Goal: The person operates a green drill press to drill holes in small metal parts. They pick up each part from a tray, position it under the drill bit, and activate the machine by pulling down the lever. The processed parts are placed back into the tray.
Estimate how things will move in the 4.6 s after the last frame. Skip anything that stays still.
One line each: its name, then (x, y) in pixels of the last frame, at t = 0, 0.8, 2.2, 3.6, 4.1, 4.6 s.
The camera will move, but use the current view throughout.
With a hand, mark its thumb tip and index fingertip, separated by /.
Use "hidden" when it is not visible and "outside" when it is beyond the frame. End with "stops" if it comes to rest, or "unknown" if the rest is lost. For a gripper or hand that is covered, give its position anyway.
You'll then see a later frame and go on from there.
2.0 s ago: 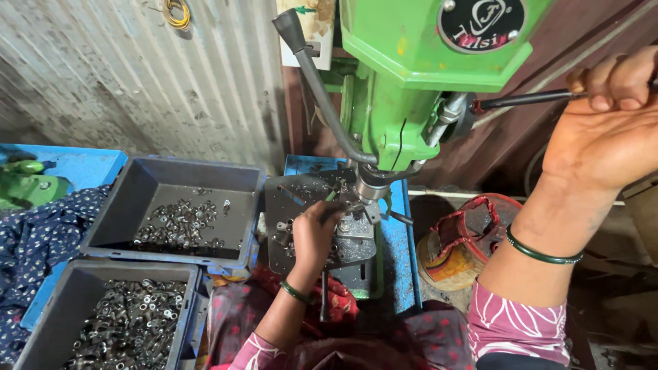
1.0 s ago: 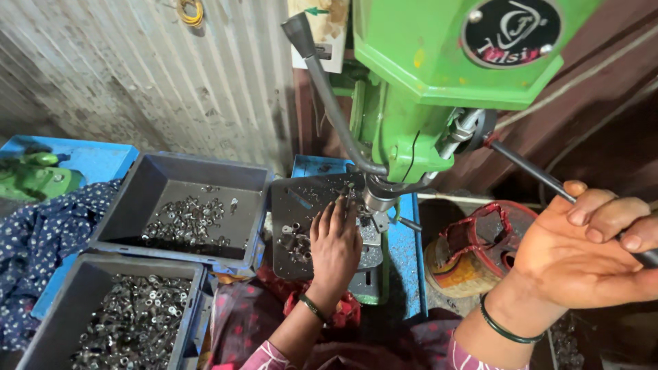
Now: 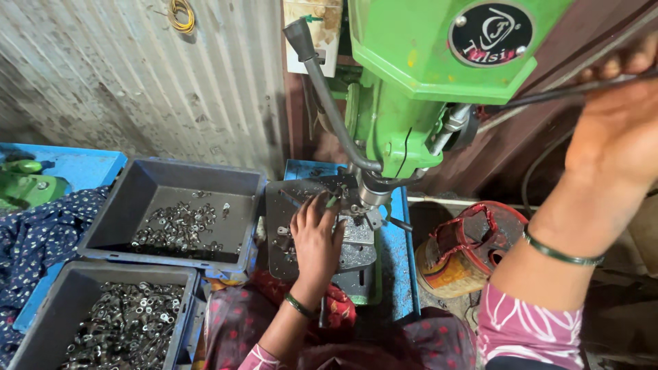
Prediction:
black drill press feed lever: (565, 91) (554, 178) (555, 108) (555, 147) (528, 198) (530, 188)
right hand: outside/(627, 113) (644, 224)/(594, 224) outside/(613, 120) outside/(620, 182) (630, 272)/(573, 255) outside/(585, 237)

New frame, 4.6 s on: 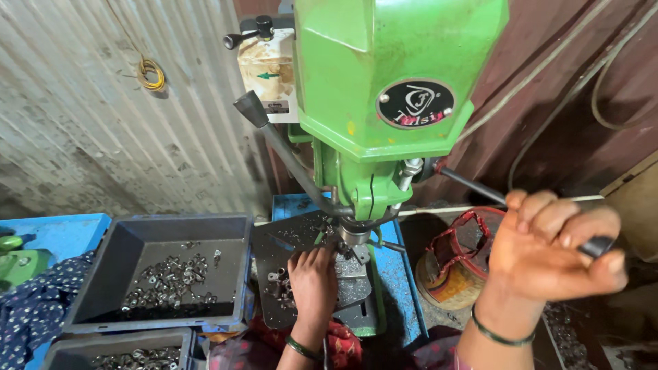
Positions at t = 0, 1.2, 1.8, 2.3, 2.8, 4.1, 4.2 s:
black drill press feed lever: (504, 200) (519, 118) (510, 196) (521, 201) (521, 123) (532, 94) (529, 94)
left hand: (331, 255)/(330, 245) (334, 258)/(331, 249) (342, 259)/(332, 234) (328, 259)/(325, 238) (341, 252)/(331, 236) (326, 226)/(329, 212) (325, 225)/(323, 210)
right hand: (638, 253)/(564, 242) outside/(592, 105) (632, 257)/(568, 241) (629, 267)/(574, 248) (642, 134)/(579, 140) (589, 70)/(570, 81) (586, 67)/(569, 78)

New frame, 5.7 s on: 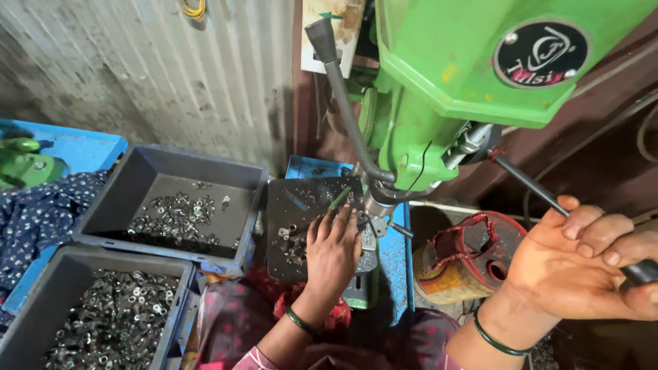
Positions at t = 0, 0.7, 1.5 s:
left hand: (359, 237)/(352, 211) (350, 210)/(342, 213) (348, 224)/(341, 218)

